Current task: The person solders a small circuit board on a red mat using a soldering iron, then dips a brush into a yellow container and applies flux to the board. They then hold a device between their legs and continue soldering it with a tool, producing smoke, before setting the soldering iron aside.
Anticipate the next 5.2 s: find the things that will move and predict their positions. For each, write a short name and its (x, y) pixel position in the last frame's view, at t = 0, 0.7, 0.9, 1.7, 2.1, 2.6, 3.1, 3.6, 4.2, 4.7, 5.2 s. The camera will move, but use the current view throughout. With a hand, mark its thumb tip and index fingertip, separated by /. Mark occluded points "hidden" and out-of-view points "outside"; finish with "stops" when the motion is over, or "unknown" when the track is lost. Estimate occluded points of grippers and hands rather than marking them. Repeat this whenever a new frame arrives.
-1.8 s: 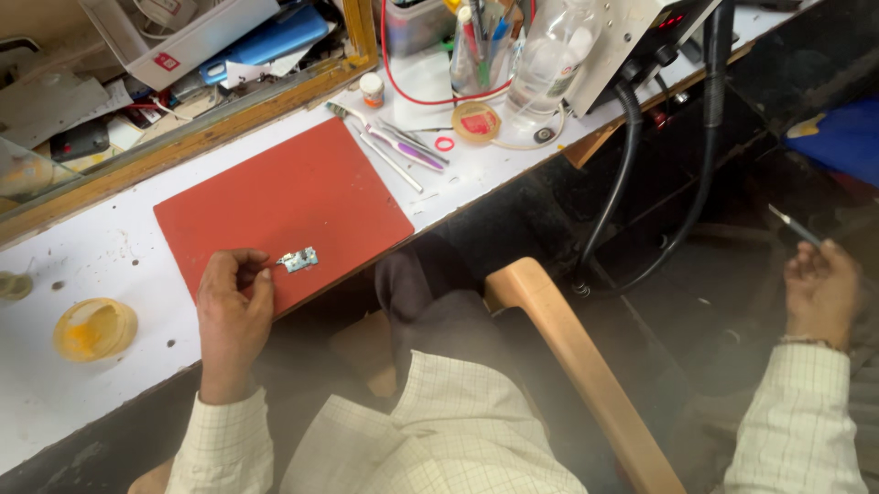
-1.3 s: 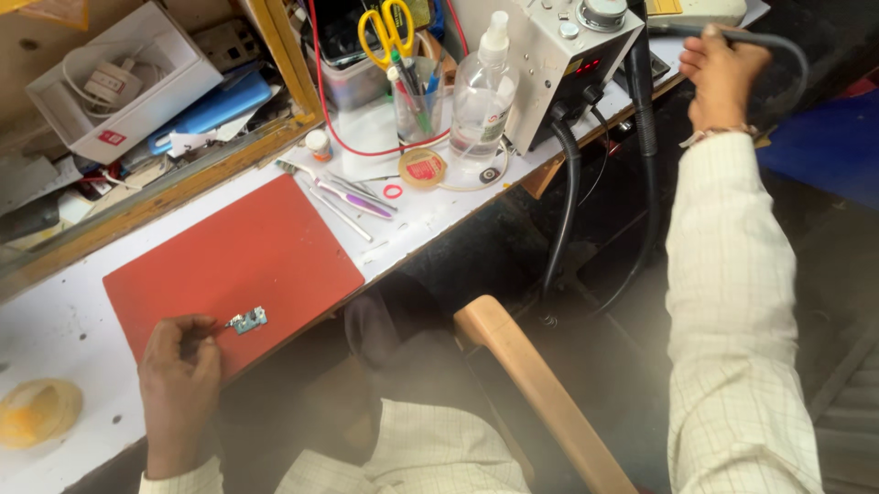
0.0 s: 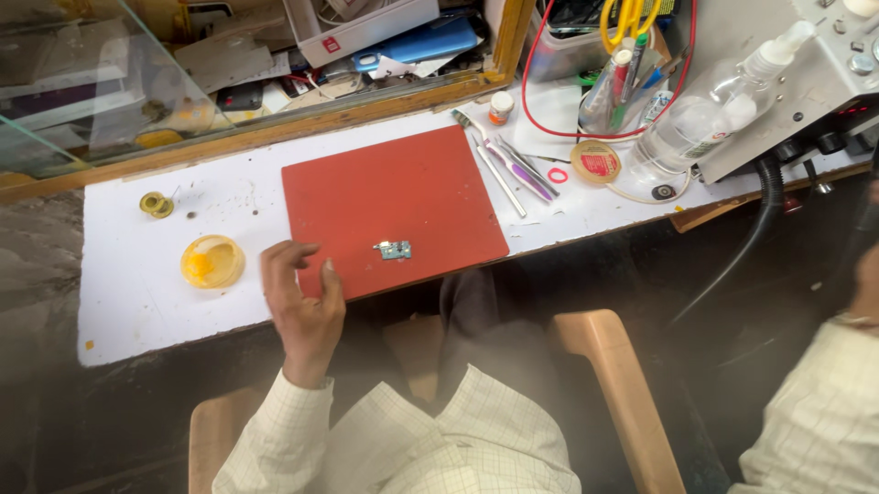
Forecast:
round yellow flux container: (213, 262) (213, 262) (213, 262) (304, 267) (360, 299) (382, 313) (377, 309) (372, 303) (377, 307) (382, 311) (382, 300)
silver craft knife: (500, 180) (500, 180) (518, 176) (502, 230) (476, 325) (433, 340) (463, 311) (472, 295) (448, 321) (456, 311) (487, 257)
left hand: (325, 264)/(312, 250) (283, 279)/(187, 266) (285, 266)/(183, 252) (345, 285)/(279, 240) (402, 321)/(340, 263) (423, 335)/(363, 275) (420, 334)/(356, 270) (412, 325)/(349, 266) (419, 332)/(361, 268) (424, 335)/(367, 271) (420, 326)/(371, 265)

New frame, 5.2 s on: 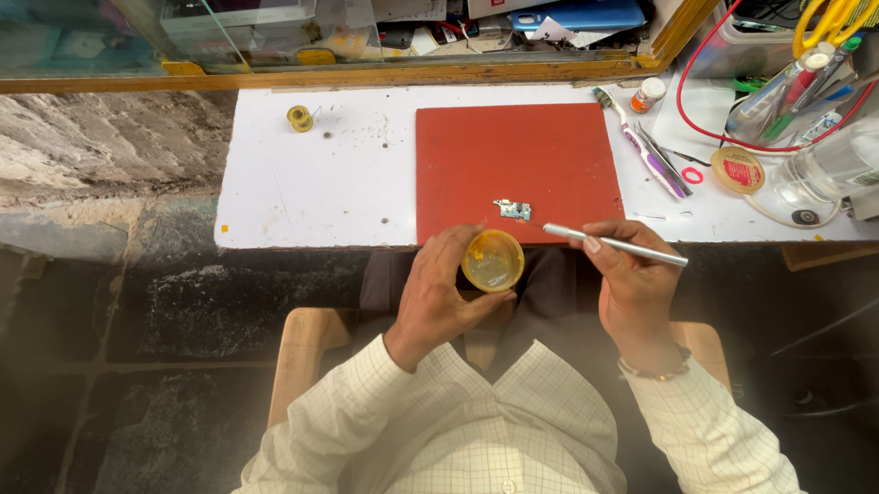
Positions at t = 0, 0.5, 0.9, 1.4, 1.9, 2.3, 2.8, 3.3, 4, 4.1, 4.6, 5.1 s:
round yellow flux container: (492, 261) (506, 273) stops
silver craft knife: (611, 243) (571, 232) (563, 234) (562, 233) (576, 227) (573, 225) (555, 249) (548, 254) (544, 259) (547, 256) stops
left hand: (512, 297)/(482, 226) (510, 312)/(504, 239) stops
right hand: (590, 243)/(592, 231) (556, 229)/(556, 219) (551, 233)/(548, 222) (550, 231)/(545, 220) (560, 226)/(561, 215) (559, 224)/(559, 211) (543, 237)/(544, 226) (538, 243)/(537, 231) (536, 248)/(536, 233) (536, 248)/(537, 233) (535, 246)/(536, 230) (540, 242)/(540, 226)

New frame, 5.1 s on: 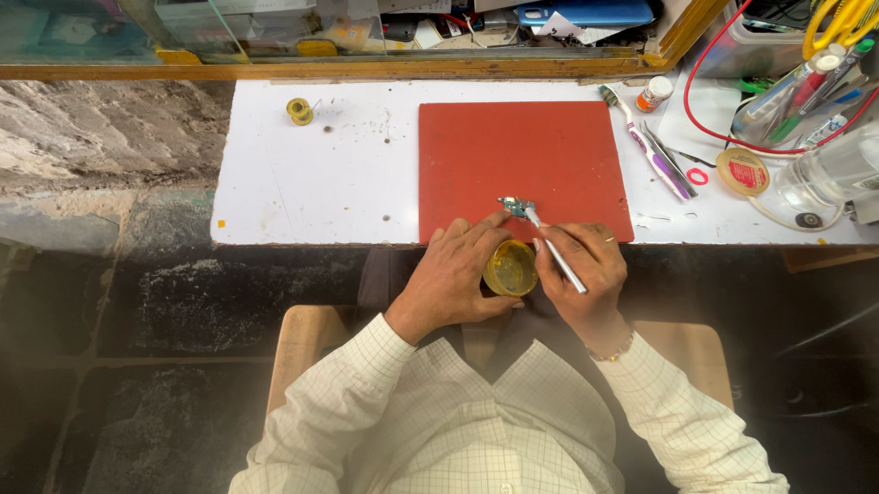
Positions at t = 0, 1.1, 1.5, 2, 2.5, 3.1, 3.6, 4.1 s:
silver craft knife: (554, 250) (537, 247) (560, 242) (556, 242) (560, 239) (573, 234) (585, 213) (577, 204)
right hand: (542, 240)/(543, 224) (533, 245)/(525, 226) (548, 232)/(544, 219) (547, 234)/(541, 223) (549, 231)/(544, 220) (561, 231)/(560, 217) (572, 210)/(571, 207) (567, 191)/(564, 207)

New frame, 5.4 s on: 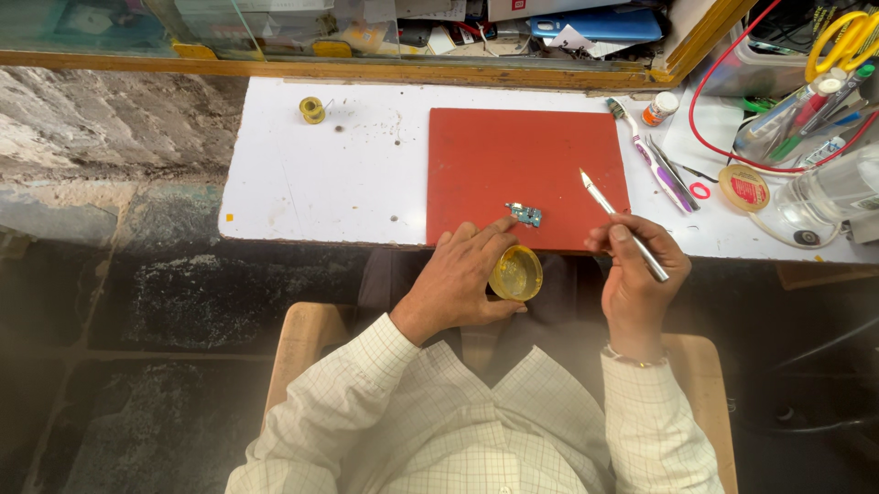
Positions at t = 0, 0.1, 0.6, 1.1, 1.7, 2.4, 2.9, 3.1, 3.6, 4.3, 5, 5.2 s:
silver craft knife: (624, 226) (618, 219) (607, 223) (581, 232) (572, 230) (574, 234) (579, 229) (579, 231) (578, 229) (572, 227) (571, 230) (580, 225)
right hand: (624, 228)/(619, 214) (639, 234)/(622, 213) (615, 237)/(615, 216) (589, 240)/(590, 227) (580, 239)/(579, 227) (584, 242)/(578, 233) (592, 236)/(590, 225) (589, 235)/(587, 224) (590, 234)/(587, 223) (582, 232)/(579, 225) (582, 233)/(579, 223) (589, 232)/(589, 220)

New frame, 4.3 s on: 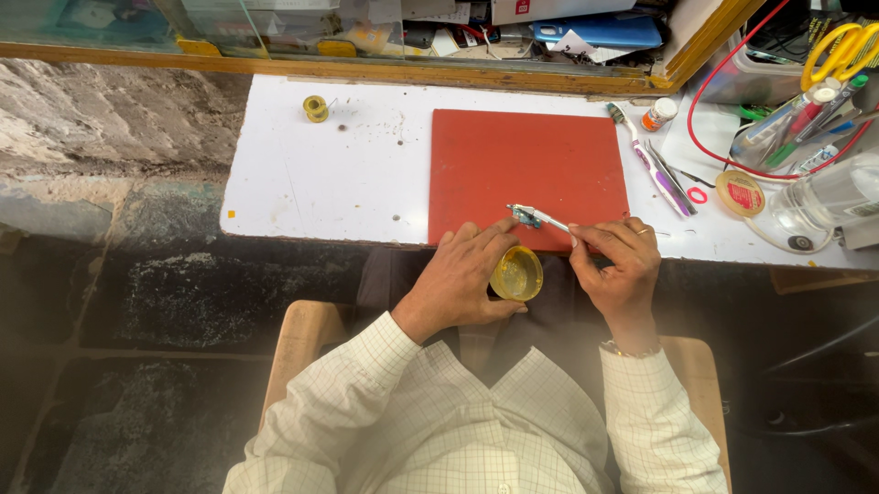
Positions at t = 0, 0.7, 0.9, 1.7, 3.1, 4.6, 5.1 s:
small circuit board: (526, 217) (526, 217) (526, 217) (526, 217) (515, 211) (535, 262) (536, 268)
round yellow flux container: (515, 274) (514, 275) (514, 274) (368, 166) (355, 165) stops
silver craft knife: (570, 231) (570, 234) (578, 228) (630, 172) (643, 162) stops
left hand: (518, 316)/(515, 245) (517, 316)/(513, 244) (517, 316)/(512, 245) (399, 185)/(346, 143) (438, 208)/(428, 196) (530, 241)/(523, 250) (515, 255)/(510, 223)
right hand: (580, 235)/(577, 229) (580, 236)/(577, 227) (587, 235)/(587, 223) (631, 179)/(640, 170) (524, 223)/(531, 208) (549, 275)/(544, 270) (550, 276)/(549, 282)

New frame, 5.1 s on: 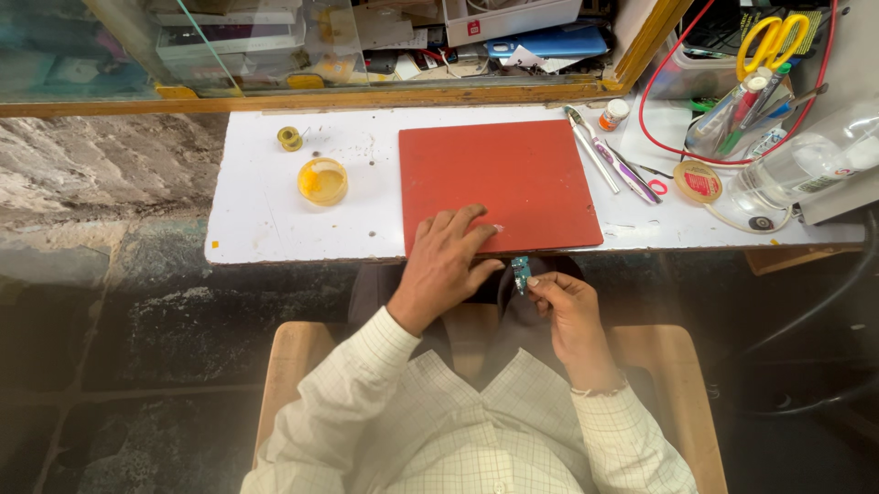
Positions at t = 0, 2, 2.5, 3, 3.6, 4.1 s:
left hand: (495, 263)/(487, 232) (469, 303)/(473, 295) (437, 349)/(437, 344) (457, 389)/(459, 380) (437, 372)/(440, 362) (448, 360)/(450, 345)

